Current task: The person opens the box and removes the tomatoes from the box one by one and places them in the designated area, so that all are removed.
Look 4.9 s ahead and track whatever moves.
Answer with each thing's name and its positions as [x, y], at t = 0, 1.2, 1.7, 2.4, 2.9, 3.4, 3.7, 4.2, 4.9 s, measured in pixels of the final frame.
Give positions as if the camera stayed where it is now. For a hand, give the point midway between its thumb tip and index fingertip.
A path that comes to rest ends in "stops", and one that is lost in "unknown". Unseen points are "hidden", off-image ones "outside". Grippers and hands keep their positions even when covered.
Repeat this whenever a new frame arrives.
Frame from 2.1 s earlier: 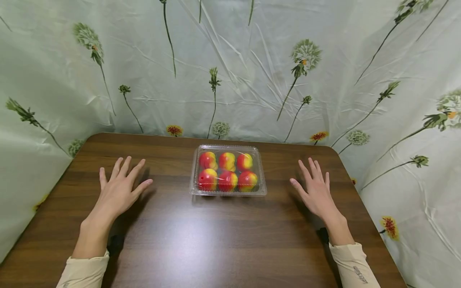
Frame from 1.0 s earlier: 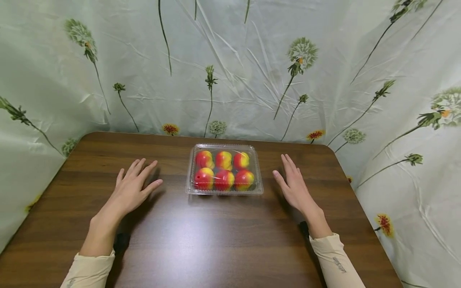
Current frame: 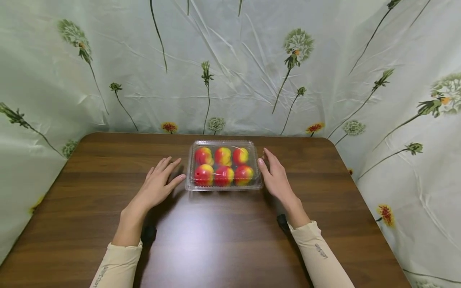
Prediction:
left hand: [179, 169] [182, 172] [184, 174] [183, 175] [183, 177] [182, 187] stops
right hand: [260, 154] [256, 163] [257, 167] [256, 169] stops

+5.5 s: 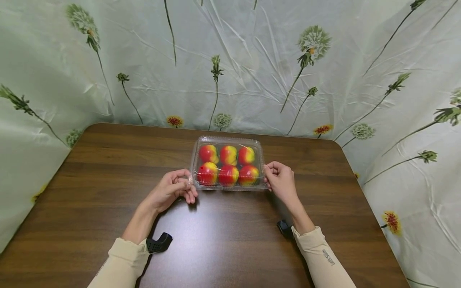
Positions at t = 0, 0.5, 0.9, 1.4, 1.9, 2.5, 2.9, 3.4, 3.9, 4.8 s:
left hand: [188, 185] [187, 186] [186, 189] [186, 188] [186, 188] [187, 188] [187, 188] [187, 188] [183, 192] [183, 193]
right hand: [262, 170] [262, 170] [263, 169] [265, 162] [267, 158] [266, 151] [266, 146] [263, 145] stops

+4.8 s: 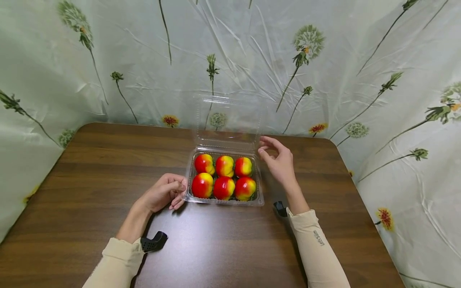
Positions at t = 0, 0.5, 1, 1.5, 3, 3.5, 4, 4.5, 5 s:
left hand: [179, 193] [179, 193] [179, 193] [180, 193] [182, 176] [182, 173] [181, 170] [183, 171] [185, 174]
right hand: [258, 144] [257, 147] [252, 151] [252, 151] [252, 152] [256, 154] [265, 161] [263, 172] [257, 179]

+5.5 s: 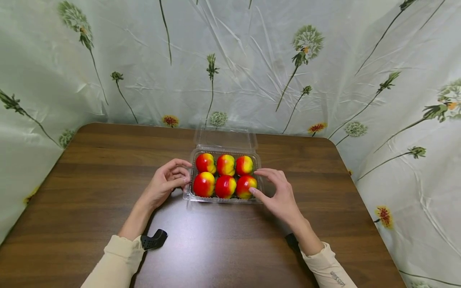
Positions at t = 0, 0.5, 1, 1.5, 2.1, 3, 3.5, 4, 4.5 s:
red and yellow tomato: [246, 186] [246, 186] [246, 186] [246, 186] [247, 184] [250, 181] [255, 177] [260, 174] [265, 173]
right hand: [251, 183] [247, 185] [244, 186] [244, 186] [245, 183] [249, 179] [254, 176] [257, 172] [260, 170]

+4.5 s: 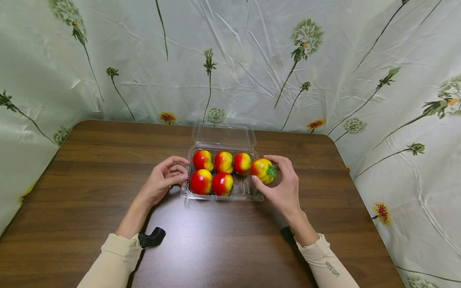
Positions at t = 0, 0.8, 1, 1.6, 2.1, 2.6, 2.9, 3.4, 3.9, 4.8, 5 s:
red and yellow tomato: [263, 170] [268, 169] [272, 165] [277, 152] [274, 142] [271, 147] stops
right hand: [258, 168] [262, 165] [266, 162] [272, 149] [270, 140] [268, 144] [267, 145] [267, 146] [268, 139] [262, 146] [259, 150]

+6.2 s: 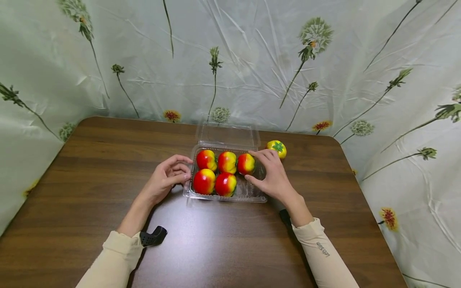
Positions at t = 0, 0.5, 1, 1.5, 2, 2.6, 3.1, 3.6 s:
red and yellow tomato: [246, 164] [246, 164] [246, 165] [245, 164] [246, 162] [251, 158] [257, 157] [260, 156]
right hand: [246, 165] [245, 166] [245, 166] [245, 166] [246, 164] [248, 160] [252, 157] [257, 156]

